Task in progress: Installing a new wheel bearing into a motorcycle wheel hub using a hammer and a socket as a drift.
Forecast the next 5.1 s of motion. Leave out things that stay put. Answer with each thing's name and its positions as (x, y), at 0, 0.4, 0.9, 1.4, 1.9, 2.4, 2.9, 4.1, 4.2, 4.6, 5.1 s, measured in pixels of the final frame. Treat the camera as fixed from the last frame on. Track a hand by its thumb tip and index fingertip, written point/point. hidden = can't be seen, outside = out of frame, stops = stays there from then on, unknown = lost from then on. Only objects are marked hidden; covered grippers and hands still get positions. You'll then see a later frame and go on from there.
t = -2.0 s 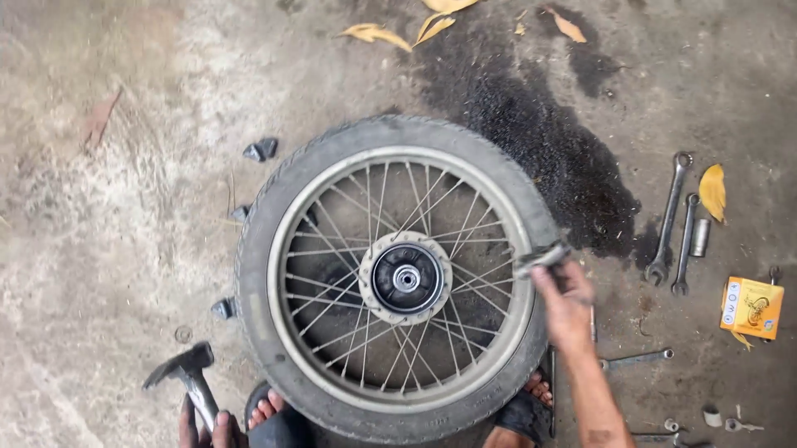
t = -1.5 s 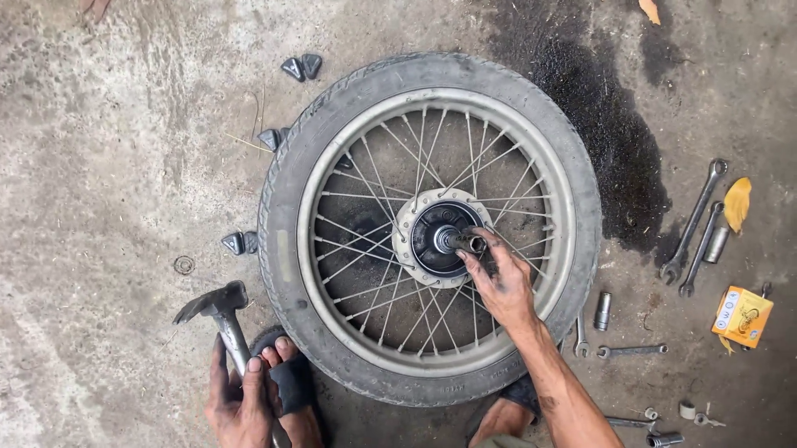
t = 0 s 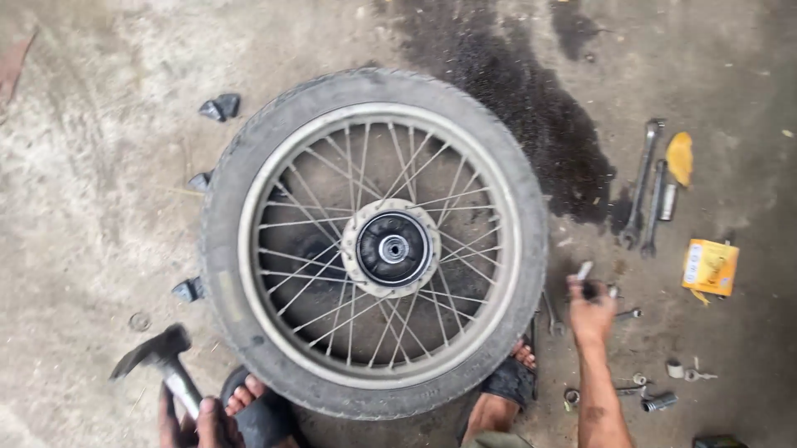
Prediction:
claw hammer with metal handle: (174, 376) (134, 361) (118, 364) stops
wide silver socket: (583, 273) (599, 306) stops
slim deep steel socket: (593, 291) (467, 242) (454, 257) (513, 268) (563, 278) (606, 286) (414, 252) (390, 255) (391, 255) (393, 253) (386, 254)
left hand: (213, 404)/(159, 391) (173, 370)/(137, 350) (395, 274)/(384, 240) (391, 276)/(383, 250) (378, 275)/(369, 233) (389, 272)/(381, 240) (386, 271)/(379, 245) (380, 268)/(373, 242) (381, 268)/(373, 241) (373, 267)/(366, 248) (374, 264)/(366, 247)
right hand: (573, 278)/(580, 283) (452, 258)/(458, 242) (442, 275)/(455, 249) (544, 404)/(546, 365) (573, 368)/(567, 325) (592, 283)/(595, 276) (400, 264)/(410, 241) (379, 263)/(385, 246) stops

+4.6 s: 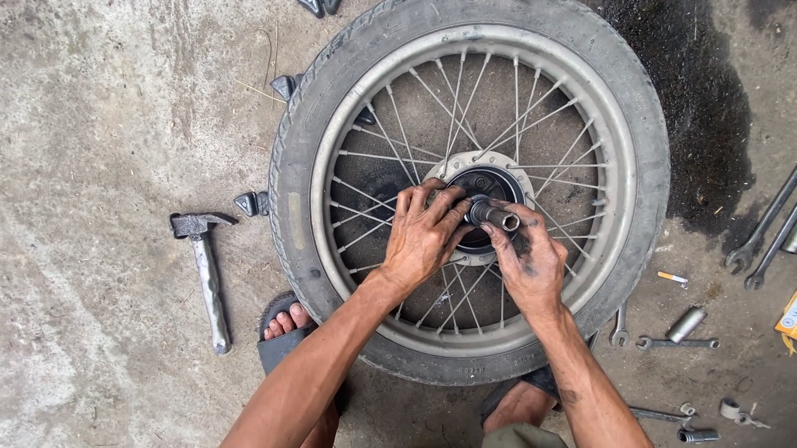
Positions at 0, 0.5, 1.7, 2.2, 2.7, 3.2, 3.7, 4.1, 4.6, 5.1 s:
claw hammer with metal handle: (207, 266) (207, 266) (197, 254) (367, 283) (502, 269) (384, 359) (447, 271) (381, 257) stops
slim deep steel socket: (499, 218) (492, 217) (490, 214) (491, 217) (492, 217) (493, 216) (499, 219) (504, 239) (491, 237) (483, 233)
left hand: (468, 226)/(469, 203) (470, 222)/(467, 201) (236, 272)/(184, 260) (365, 321)/(359, 282) (446, 298)/(454, 247) (364, 338)/(360, 342) (419, 304)/(397, 251) (385, 303)/(357, 252) (384, 305)/(361, 251) (387, 307)/(365, 255)
right hand: (487, 226)/(501, 208) (483, 223)/(497, 205) (481, 231)/(499, 199) (483, 232)/(500, 202) (482, 231)/(498, 198) (489, 232)/(503, 205) (494, 236)/(505, 209) (479, 246)/(510, 195) (474, 236)/(495, 199) (472, 232)/(491, 201)

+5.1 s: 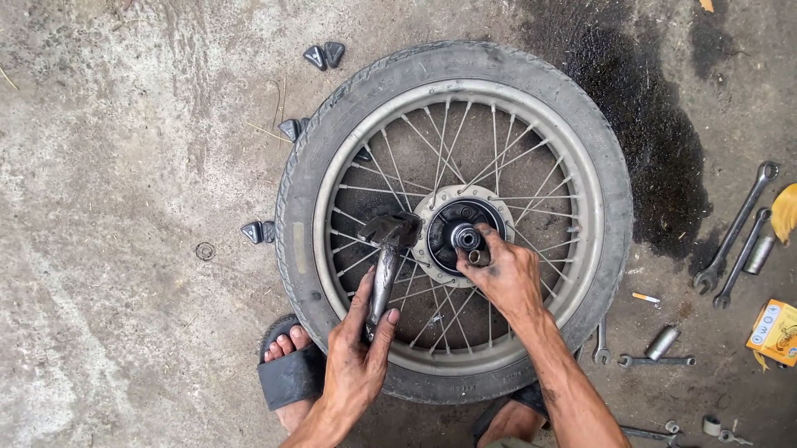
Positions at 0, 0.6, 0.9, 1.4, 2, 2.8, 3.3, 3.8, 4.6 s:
claw hammer with metal handle: (386, 266) (393, 266) (391, 265) (383, 265) (384, 261) (437, 266) (438, 269) (422, 269) (422, 267)
slim deep steel socket: (474, 255) (476, 257) (493, 256) (492, 247) (484, 241) stops
left hand: (393, 318)/(372, 272) (398, 319)/(379, 272) (397, 318)/(376, 271) (392, 317)/(369, 270) (394, 312)/(372, 268) (422, 306)/(420, 261) (421, 308)/(421, 264) (409, 312)/(404, 269) (414, 308)/(406, 265)
right hand: (464, 254)/(480, 226) (466, 256)/(480, 228) (470, 257)/(500, 210) (483, 261)/(495, 235) (474, 256)/(490, 233) stops

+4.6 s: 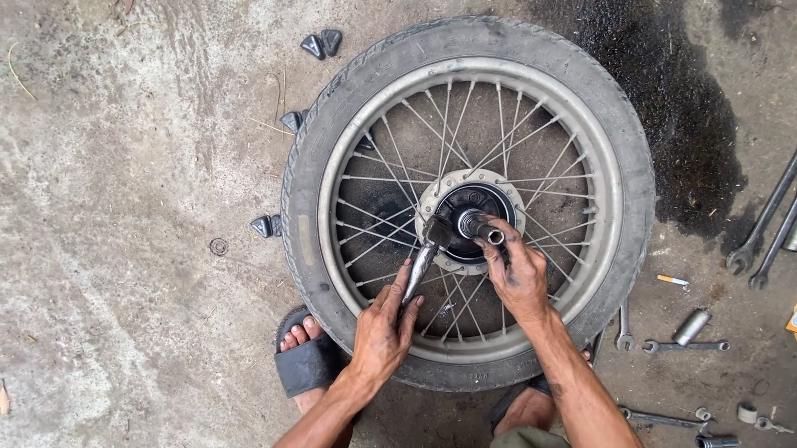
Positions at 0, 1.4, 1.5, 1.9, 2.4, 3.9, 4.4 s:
claw hammer with metal handle: (421, 263) (328, 227) (328, 227) (328, 227) (328, 227) (328, 227) (350, 212)
left hand: (418, 304)/(407, 261) (466, 237)/(467, 206) (466, 237)/(468, 206) (469, 236)/(468, 206) (470, 236)/(468, 206) (469, 241)/(465, 197) (333, 247)/(325, 216)
right hand: (480, 246)/(492, 218) (474, 232)/(483, 216) stops

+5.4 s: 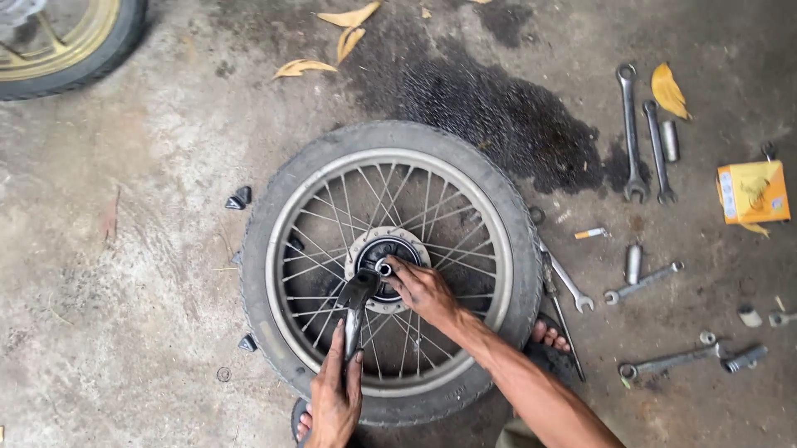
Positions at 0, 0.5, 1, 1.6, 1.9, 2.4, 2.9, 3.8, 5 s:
claw hammer with metal handle: (354, 321) (294, 337) (302, 341) (337, 334) (353, 312) (315, 312) (341, 287) (333, 271) (319, 315)
slim deep steel socket: (385, 268) (412, 276) (399, 282) (409, 279) (408, 276) (408, 279) (406, 274) (410, 281) (412, 293)
left hand: (357, 362)/(339, 325) (313, 374)/(294, 350) (321, 382)/(305, 353) (343, 362)/(345, 336) (363, 335)/(363, 312) (326, 338)/(324, 311) (346, 303)/(353, 291) (331, 314)/(326, 274) (329, 355)/(319, 332)
right hand: (392, 280)/(386, 256) (393, 291)/(398, 254) (397, 287)/(390, 257) (405, 292)/(394, 255) (401, 291)/(396, 252) (402, 288)/(393, 252) (393, 287)/(394, 254) (397, 291)/(398, 255) (413, 294)/(399, 273)

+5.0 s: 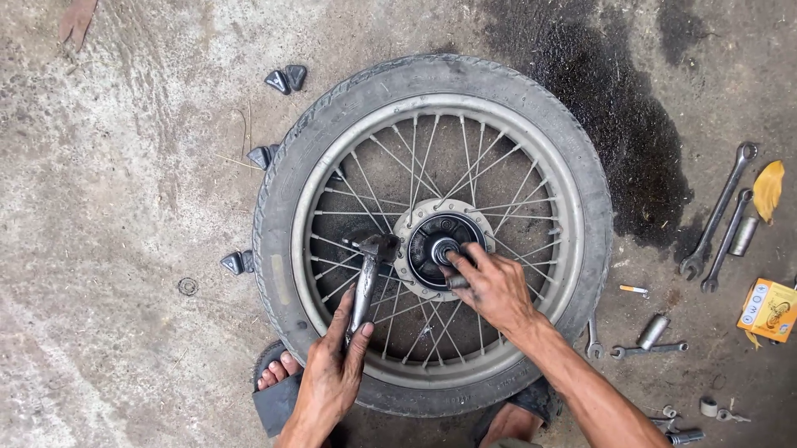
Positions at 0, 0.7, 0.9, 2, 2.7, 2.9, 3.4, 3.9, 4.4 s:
slim deep steel socket: (456, 280) (479, 268) (497, 259) (455, 258) (451, 257) (452, 258) (453, 257) (453, 257) (529, 248)
round steel wheel bearing: (443, 251) (468, 253) (484, 243) (440, 247) stops
right hand: (453, 280)/(451, 254) (467, 268)/(480, 240) (473, 257)/(490, 225) (444, 269)/(453, 241) (441, 270)/(449, 241) (441, 270)/(449, 241) (442, 273)/(451, 241) (442, 272)/(449, 242) (520, 278)/(544, 225)

